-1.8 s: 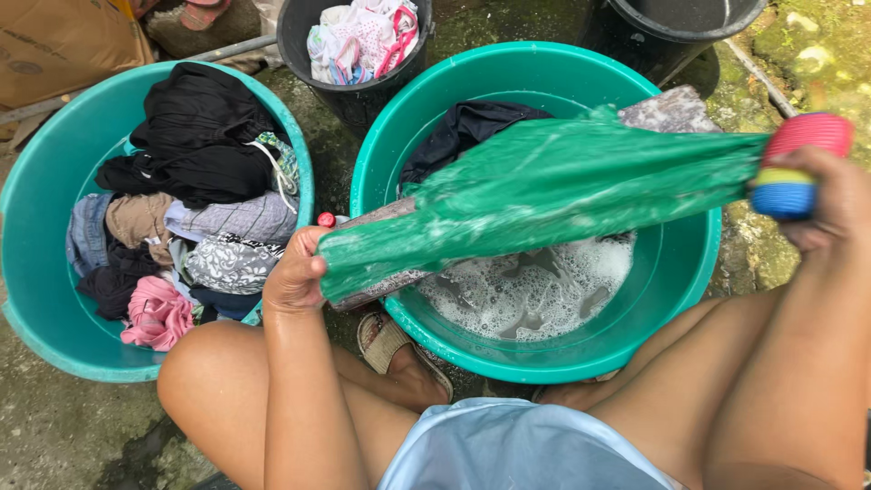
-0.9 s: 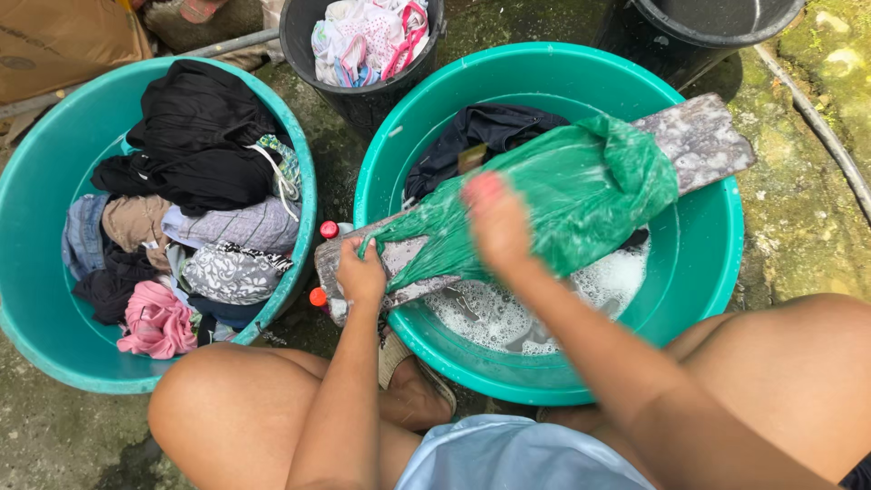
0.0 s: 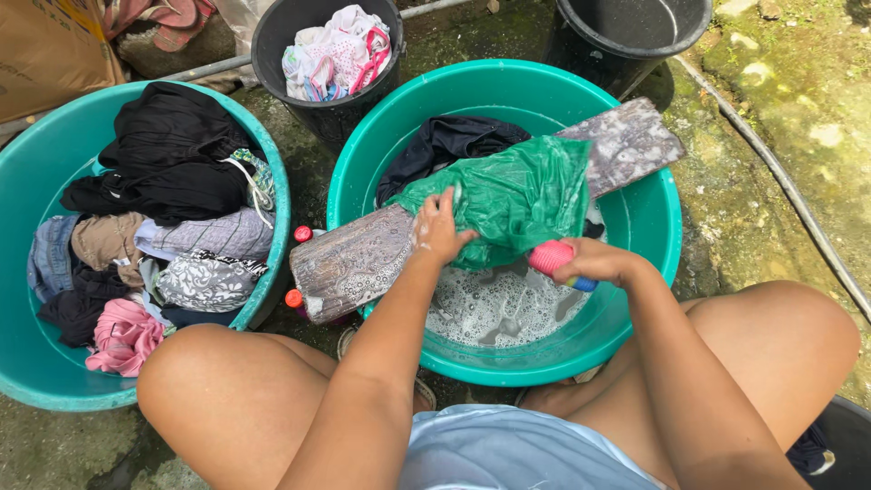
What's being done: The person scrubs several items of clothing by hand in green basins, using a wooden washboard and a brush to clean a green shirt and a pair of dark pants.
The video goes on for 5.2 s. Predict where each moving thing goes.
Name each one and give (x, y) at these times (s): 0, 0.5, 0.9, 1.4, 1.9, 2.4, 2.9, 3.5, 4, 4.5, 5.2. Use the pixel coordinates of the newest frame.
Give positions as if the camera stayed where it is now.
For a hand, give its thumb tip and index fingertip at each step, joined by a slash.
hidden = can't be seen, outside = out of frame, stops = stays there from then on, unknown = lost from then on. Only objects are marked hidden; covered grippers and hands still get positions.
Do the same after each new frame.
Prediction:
green shirt: (510, 197) (577, 261) (473, 229) (471, 218) (468, 212) (455, 210) (458, 225) (456, 217) (457, 211) (565, 190) (478, 266)
red, yellow and blue scrubber: (561, 263) (742, 196) (552, 137) (565, 141) (580, 168) (573, 121) (501, 179) (578, 144) (597, 161) stops
left hand: (468, 233)/(448, 191) (549, 342)/(557, 331) (363, 222)/(350, 214) (405, 256)/(385, 226) (395, 251)/(392, 226) (289, 188)/(268, 190) (391, 259)/(380, 263) (355, 259)/(350, 263) (439, 268)/(373, 213) (443, 185)/(442, 169) (443, 230)/(478, 234)
right hand: (556, 277)/(546, 260) (738, 208)/(735, 167) (526, 139)/(586, 91) (538, 149)/(533, 137) (565, 177)/(596, 139) (550, 125)/(578, 107) (493, 191)/(486, 180) (563, 159)/(574, 123) (520, 153)/(532, 155) (710, 152)/(689, 164) (506, 244)/(487, 246)

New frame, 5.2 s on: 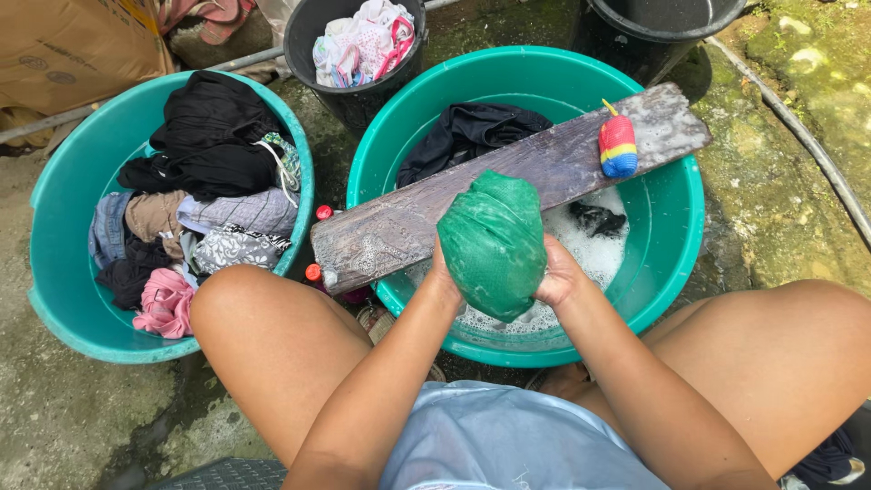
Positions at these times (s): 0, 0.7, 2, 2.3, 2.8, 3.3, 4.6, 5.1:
green shirt: (493, 245) (515, 246) (506, 248) (488, 246) (129, 190) (139, 234) stops
dark pants: (467, 136) (467, 136) (467, 136) (467, 136) (467, 136) (467, 136) (485, 206) (500, 242)
left hand: (456, 205)/(490, 209) (508, 222)/(525, 224) (509, 219)/(528, 232) (432, 221)/(454, 230) (204, 218)/(209, 201) (492, 250)/(500, 242) (430, 269)/(431, 268) (446, 255)/(437, 206)
right hand: (517, 220)/(499, 223) (530, 222)/(526, 213) (492, 230)/(494, 221) (499, 208)/(488, 217) (227, 203)/(276, 172) (486, 244)/(484, 252) (500, 209)/(508, 189) (510, 341)/(506, 329)

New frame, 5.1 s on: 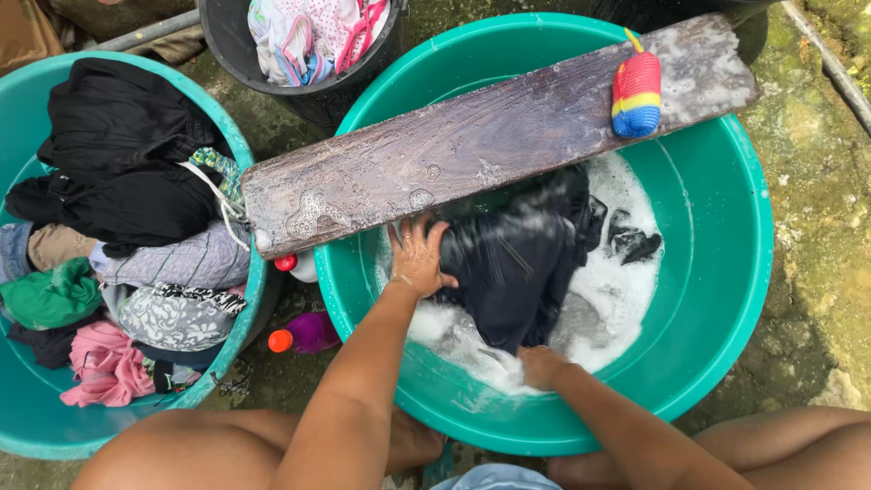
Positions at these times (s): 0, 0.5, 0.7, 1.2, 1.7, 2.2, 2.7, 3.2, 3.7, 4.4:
dark pants: (517, 265) (553, 275) (562, 282) (528, 310) (505, 274) (512, 235) (514, 279) (561, 333) (575, 309) (519, 283)
left hand: (452, 284)/(438, 225) (512, 335)/(479, 293) (531, 336)/(530, 334) (582, 307)/(621, 316) (483, 285)/(424, 244) (467, 283)/(438, 227) (453, 337)/(436, 300) (562, 324)/(564, 285) (752, 316)/(774, 283) (494, 331)/(453, 285)
right hand: (526, 365)/(520, 347) (581, 268)/(565, 270) (589, 225)/(577, 238) (514, 273)/(511, 233) (503, 311)/(531, 250) (518, 204)/(524, 179) (531, 361)/(535, 303) (583, 302)/(567, 285) (611, 251)/(607, 234) (540, 325)/(546, 312)

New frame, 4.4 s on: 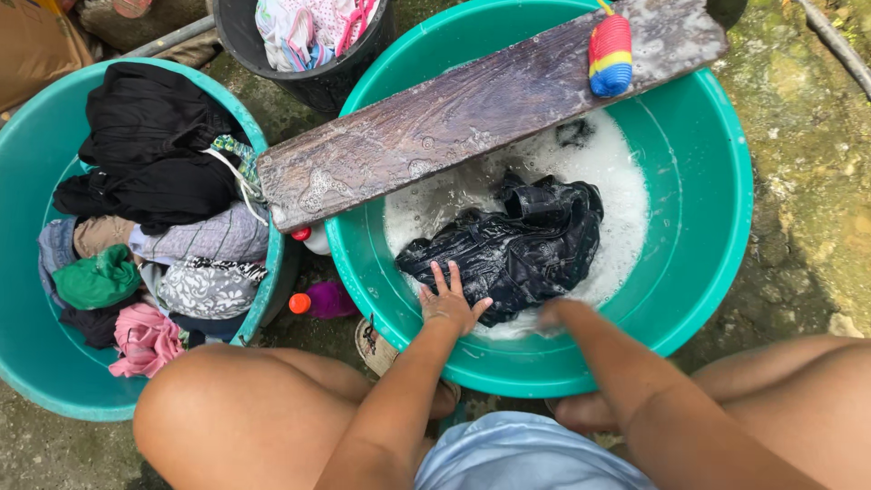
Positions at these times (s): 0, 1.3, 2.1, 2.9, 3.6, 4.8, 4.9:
dark pants: (510, 252) (543, 281) (479, 210) (486, 211) (503, 257) (500, 247) (502, 247)
red, yellow and blue scrubber: (610, 56) (610, 56) (598, 72) (612, 237) (463, 219) (461, 146) (460, 153)
left hand: (491, 302)/(451, 262) (471, 274)/(457, 248) (389, 194)/(348, 142) (417, 200)/(369, 174) (433, 265)/(408, 228) (435, 257)/(429, 222) (435, 263)/(429, 228)
right hand: (540, 302)/(547, 290) (576, 262)/(584, 239) (560, 50)/outside (622, 204)/(605, 206) (504, 203)/(472, 169) (457, 189)/(450, 128) (455, 176)/(460, 136)

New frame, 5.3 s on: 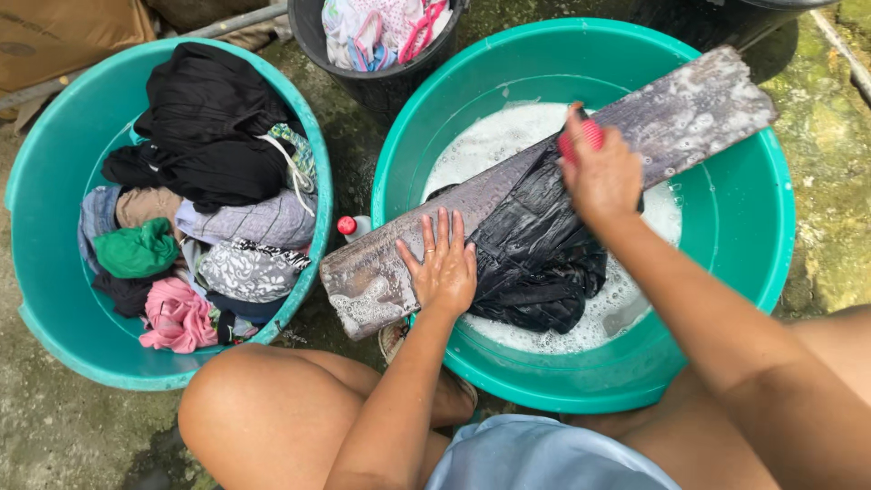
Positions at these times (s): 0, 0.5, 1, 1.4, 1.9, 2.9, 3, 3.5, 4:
dark pants: (538, 245) (559, 214) (538, 229) (533, 239) (546, 281) (554, 282) (564, 278) (557, 246) (538, 264)
red, yellow and blue scrubber: (581, 140) (492, 248) (576, 165) (583, 221) (673, 214) (702, 270) (645, 320) (584, 261) (541, 343)
left hand: (470, 247)/(455, 213) (466, 251)/(457, 214) (463, 230)/(461, 198) (550, 165)/(528, 118) (573, 234)/(551, 245) (437, 308)/(424, 294) (494, 340)/(468, 319) (490, 296)/(488, 285) (498, 342)/(476, 329)
right hand: (561, 159)/(570, 111) (480, 265)/(475, 240) (562, 179)/(561, 163) (574, 240)/(598, 202) (685, 227)/(660, 195) (695, 294)/(683, 278) (638, 316)/(640, 299) (591, 271)/(587, 249) (555, 363)/(555, 349)

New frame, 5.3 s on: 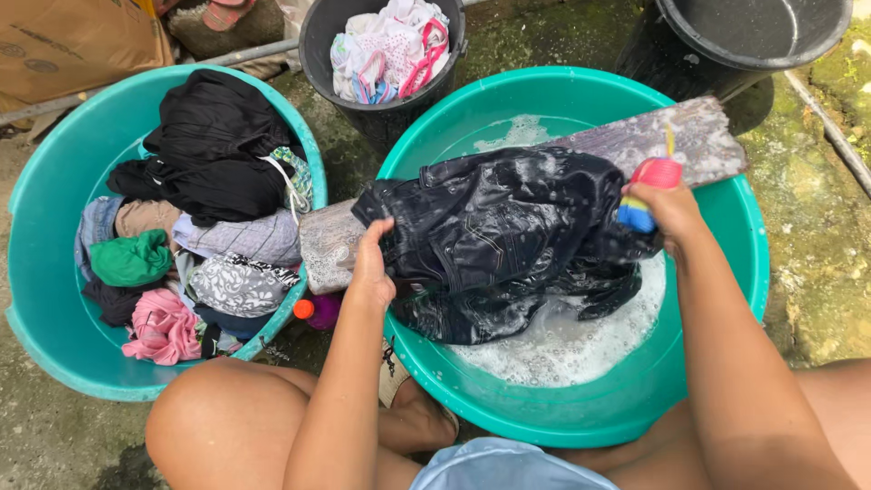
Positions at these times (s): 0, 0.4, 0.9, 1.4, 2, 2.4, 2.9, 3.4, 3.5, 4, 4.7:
dark pants: (506, 238) (549, 205) (528, 235) (534, 224) (545, 233) (555, 240) (515, 236) (561, 242) (564, 242) (546, 226) (543, 217)
red, yellow and blue scrubber: (649, 192) (844, 116) (643, 300) (465, 323) (430, 204) (472, 205) (647, 232) outside outside (671, 289) (411, 251)
left hand: (390, 220)/(399, 219) (336, 213)/(363, 198) (386, 224)/(367, 222) (367, 215)/(363, 222) (383, 232)/(375, 248) (384, 239)/(374, 261) (377, 227)/(382, 226) (388, 254)/(410, 227) (383, 272)/(395, 243) (405, 231)/(365, 228) (366, 227)/(364, 236)
right hand: (637, 184)/(650, 173) (862, 95)/(853, 95) (626, 292)/(637, 277) (456, 294)/(430, 305) (459, 216)/(448, 193) (477, 229)/(474, 201) (641, 256)/(656, 221) (814, 191)/outside (839, 169)/outside (652, 294)/(639, 283) (424, 269)/(396, 252)

